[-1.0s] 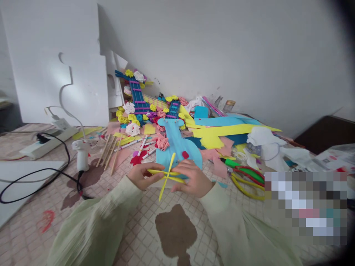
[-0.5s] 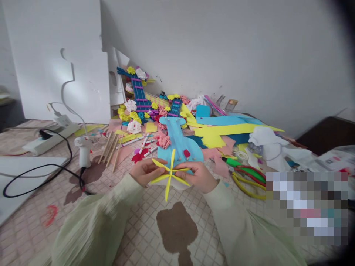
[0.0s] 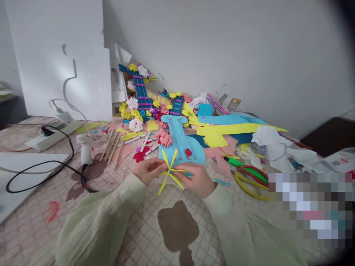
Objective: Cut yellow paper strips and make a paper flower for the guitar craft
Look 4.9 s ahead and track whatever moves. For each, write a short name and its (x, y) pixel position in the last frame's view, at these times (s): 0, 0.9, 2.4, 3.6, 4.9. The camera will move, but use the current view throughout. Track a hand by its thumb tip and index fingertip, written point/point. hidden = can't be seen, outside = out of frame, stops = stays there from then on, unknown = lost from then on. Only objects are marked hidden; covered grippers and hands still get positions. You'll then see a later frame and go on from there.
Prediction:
yellow paper flower: (169, 171) (173, 173) (173, 201) (154, 248) (164, 238)
wooden stick: (119, 153) (119, 153) (119, 153) (137, 143) (165, 144)
left hand: (168, 165)/(167, 166) (172, 177)/(173, 168) (172, 194)/(172, 193) outside/(153, 249) (153, 233)/(164, 223)
right hand: (175, 173)/(172, 172) (176, 177)/(174, 171) (179, 193)/(174, 187) (127, 159)/(132, 166) (161, 155)/(158, 153)

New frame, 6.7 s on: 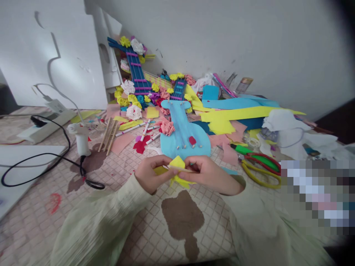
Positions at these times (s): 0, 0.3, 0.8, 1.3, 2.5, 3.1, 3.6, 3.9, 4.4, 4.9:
yellow paper flower: (177, 170) (177, 170) (172, 174) (168, 179) (177, 171) (177, 168) (178, 171) (178, 171) (178, 171) (178, 176)
wooden stick: (183, 170) (184, 167) (183, 168) (184, 175) (185, 160) (187, 155) (177, 166) (178, 164) (178, 164) (191, 163)
left hand: (178, 171)/(175, 170) (176, 170)/(172, 170) (180, 177)/(182, 163) (174, 172)/(178, 174) (177, 174)/(173, 173) (175, 167)/(174, 167) (177, 169)/(177, 166) (177, 167)/(177, 166) (177, 168)/(176, 166) (175, 169)/(175, 161)
right hand: (179, 174)/(189, 176) (179, 172)/(192, 175) (180, 174)/(191, 179) (180, 179)/(186, 186) (180, 175)/(195, 176) (189, 161)/(186, 167) (186, 164)/(184, 165) (185, 166)/(180, 161) (185, 166)/(179, 162) (182, 171)/(178, 162)

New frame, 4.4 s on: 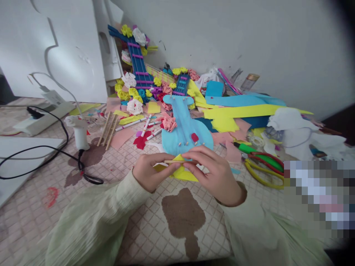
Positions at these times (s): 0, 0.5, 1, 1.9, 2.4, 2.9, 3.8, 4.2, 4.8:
yellow paper flower: (180, 168) (181, 173) (176, 181) (178, 173) (177, 172) (173, 184) (178, 163) (177, 163) (179, 167)
wooden stick: (181, 161) (195, 160) (189, 169) (184, 160) (187, 159) (189, 159) (190, 143) (177, 160) (179, 159)
left hand: (179, 165)/(179, 163) (178, 165)/(178, 157) (182, 177)/(186, 168) (164, 154)/(167, 158) unknown
right hand: (189, 163)/(182, 159) (185, 168)/(181, 159) (181, 171)/(176, 165) (187, 163)/(182, 159) (186, 163)/(181, 157) (175, 171)/(173, 165) (191, 157)/(182, 149) (188, 160)/(181, 154) (187, 160)/(181, 156)

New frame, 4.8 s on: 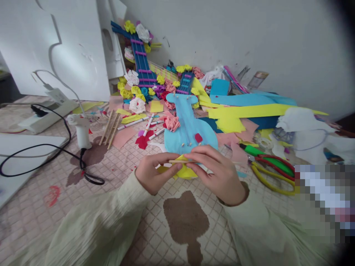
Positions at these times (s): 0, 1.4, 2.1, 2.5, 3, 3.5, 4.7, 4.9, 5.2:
wooden stick: (183, 161) (181, 165) (182, 164) (187, 166) (193, 164) (192, 164) (193, 166) (193, 167) (192, 164)
left hand: (181, 166)/(184, 160) (179, 168)/(182, 164) (179, 167)/(182, 164) (180, 169)/(184, 166) (182, 172)/(183, 158) (183, 172)/(184, 175) (185, 172)/(185, 175) (184, 169)/(183, 174) (183, 169)/(182, 173)
right hand: (191, 162)/(184, 158) (190, 167)/(183, 164) (190, 166)/(185, 165) (185, 169)/(187, 166) (189, 166)/(190, 162) (190, 166)/(191, 167) (189, 168)/(192, 170) (189, 169)/(193, 170) (189, 166)/(189, 163)

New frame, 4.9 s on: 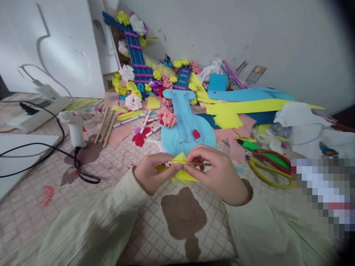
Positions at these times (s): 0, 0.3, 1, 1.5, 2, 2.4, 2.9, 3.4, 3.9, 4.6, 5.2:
yellow paper flower: (180, 169) (179, 168) (180, 168) (180, 170) (180, 172) (180, 170) (180, 168) (179, 166) (178, 166) (177, 162) (175, 163)
wooden stick: (190, 163) (188, 161) (189, 161) (184, 160) (182, 158) (190, 162) (191, 163) (191, 162) (191, 161) (192, 160) (191, 164)
left hand: (181, 166)/(180, 171) (179, 166)/(179, 170) (180, 166)/(179, 169) (181, 168)/(182, 169) (182, 168)/(183, 170) (181, 166)/(180, 171) (180, 166)/(181, 169) (180, 167)/(181, 165) (179, 165)/(181, 163) (180, 168)/(178, 162) (175, 160)/(173, 169)
right hand: (186, 165)/(189, 166) (186, 162)/(186, 159) (184, 165)/(187, 164) (187, 162)/(188, 167) (187, 161)/(188, 167) (185, 163)/(188, 166) (185, 164)/(185, 156) (185, 165)/(184, 156) (185, 163)/(184, 153) (187, 161)/(186, 150) (183, 165)/(182, 154)

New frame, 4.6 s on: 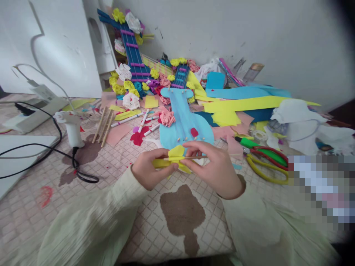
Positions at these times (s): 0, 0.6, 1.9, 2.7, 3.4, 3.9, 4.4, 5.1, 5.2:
wooden stick: (190, 157) (189, 161) (185, 158) (185, 158) (192, 153) stops
white hot glue gun: (72, 127) (72, 127) (72, 127) (72, 127) (63, 129) (64, 126) (71, 146) (101, 223) (117, 220)
left hand: (178, 166)/(176, 160) (173, 158)/(171, 167) (174, 161)/(176, 160) (174, 163)/(175, 159) (74, 138)/(61, 138) (77, 131)/(73, 139) unknown
right hand: (185, 159)/(184, 147) (181, 163)/(180, 152) (184, 158)/(180, 159) (183, 158)/(180, 159) (191, 151)/(187, 154) (191, 151)/(187, 153) (191, 151)/(187, 153) (188, 152)/(186, 156) (188, 153)/(186, 155)

